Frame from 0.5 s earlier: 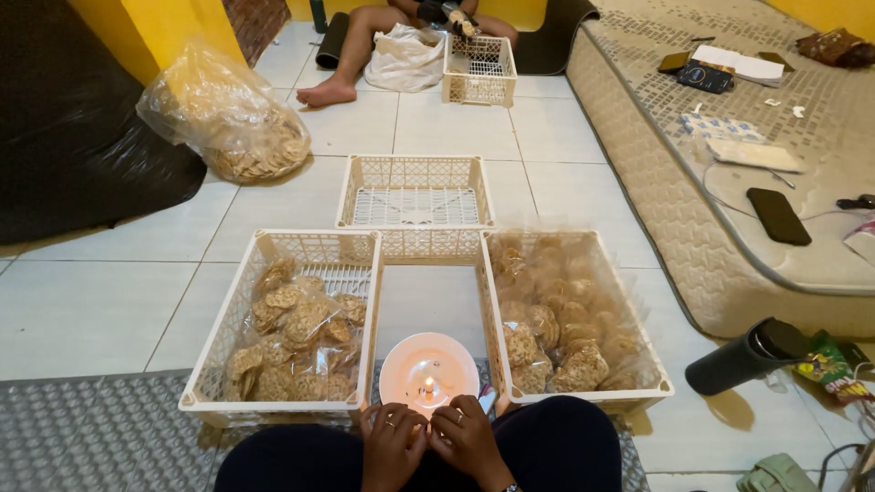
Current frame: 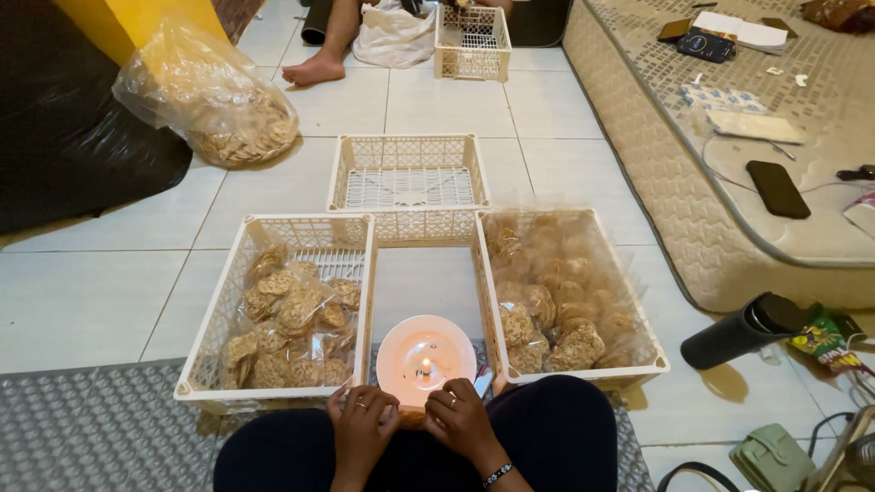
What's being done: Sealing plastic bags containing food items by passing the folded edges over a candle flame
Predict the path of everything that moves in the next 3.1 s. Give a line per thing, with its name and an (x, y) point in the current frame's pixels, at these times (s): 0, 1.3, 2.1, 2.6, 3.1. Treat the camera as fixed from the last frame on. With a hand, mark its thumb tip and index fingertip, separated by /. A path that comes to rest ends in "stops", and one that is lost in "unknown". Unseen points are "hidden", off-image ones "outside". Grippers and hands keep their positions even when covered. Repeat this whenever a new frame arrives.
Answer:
left hand: (394, 406)/(395, 405) (399, 408)/(399, 405) (403, 416)/(401, 390) (405, 408)/(403, 406) (373, 414)/(367, 410)

